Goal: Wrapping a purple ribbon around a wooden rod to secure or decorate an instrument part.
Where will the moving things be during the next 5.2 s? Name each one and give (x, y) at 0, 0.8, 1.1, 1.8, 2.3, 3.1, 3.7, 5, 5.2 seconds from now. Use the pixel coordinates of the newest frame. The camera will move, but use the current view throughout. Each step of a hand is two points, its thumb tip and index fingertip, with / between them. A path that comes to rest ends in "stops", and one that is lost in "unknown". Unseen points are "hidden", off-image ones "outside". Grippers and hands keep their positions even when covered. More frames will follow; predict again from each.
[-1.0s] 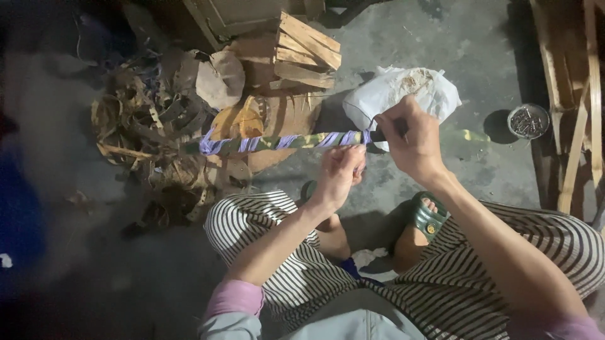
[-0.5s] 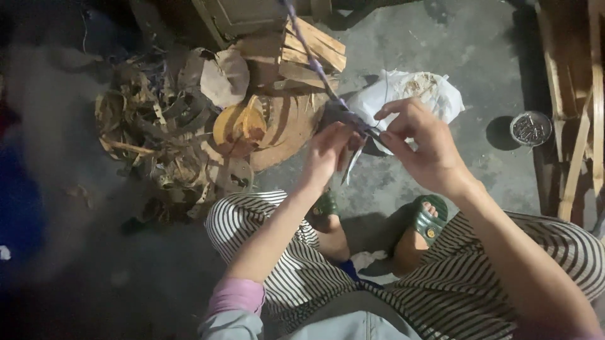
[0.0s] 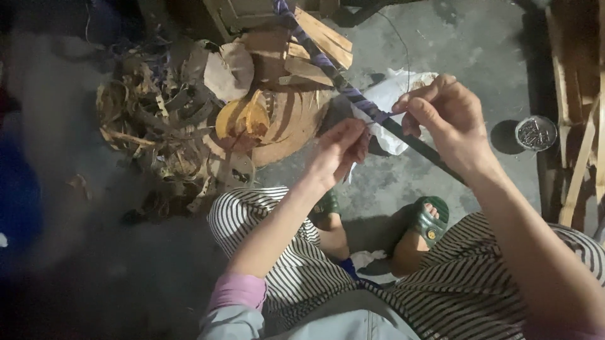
green bamboo rod: (364, 106) (359, 114) (359, 113) (337, 139) (355, 133) (352, 141) (347, 134) stops
purple ribbon: (376, 115) (372, 124) (369, 120) (354, 141) (365, 136) (361, 145) (358, 143) stops
left hand: (360, 127)/(365, 132) (366, 140)/(368, 140) (364, 137)/(370, 132) (358, 140)/(360, 133) (373, 151)/(359, 129) (358, 148)/(362, 142) (365, 146)/(357, 145) (348, 143)/(343, 148) (346, 143)/(340, 149)
right hand: (409, 101)/(417, 110) (397, 110)/(387, 110) (393, 114)/(389, 97) (358, 152)/(359, 144) (374, 129)/(371, 127) (373, 146)/(368, 142) (370, 148)/(362, 130) (381, 141)/(383, 139) (384, 139)/(384, 133)

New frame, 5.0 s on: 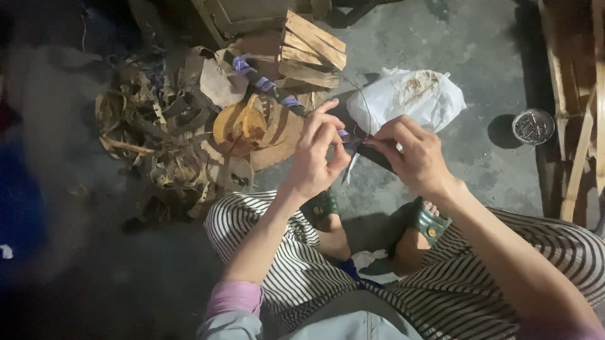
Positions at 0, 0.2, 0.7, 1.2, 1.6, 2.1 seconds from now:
green bamboo rod: (344, 137) (341, 136) (357, 131) (368, 136) (371, 140) (373, 140)
left hand: (341, 143)/(336, 148) (339, 142)/(333, 148) (361, 136)/(353, 134) (361, 142)/(358, 144) (359, 141)/(352, 142) (358, 145)/(353, 149)
right hand: (374, 139)/(376, 137) (377, 136)/(377, 131) (375, 133)/(374, 135) (377, 120)/(385, 140) (380, 139)/(376, 123) (385, 131)/(379, 122)

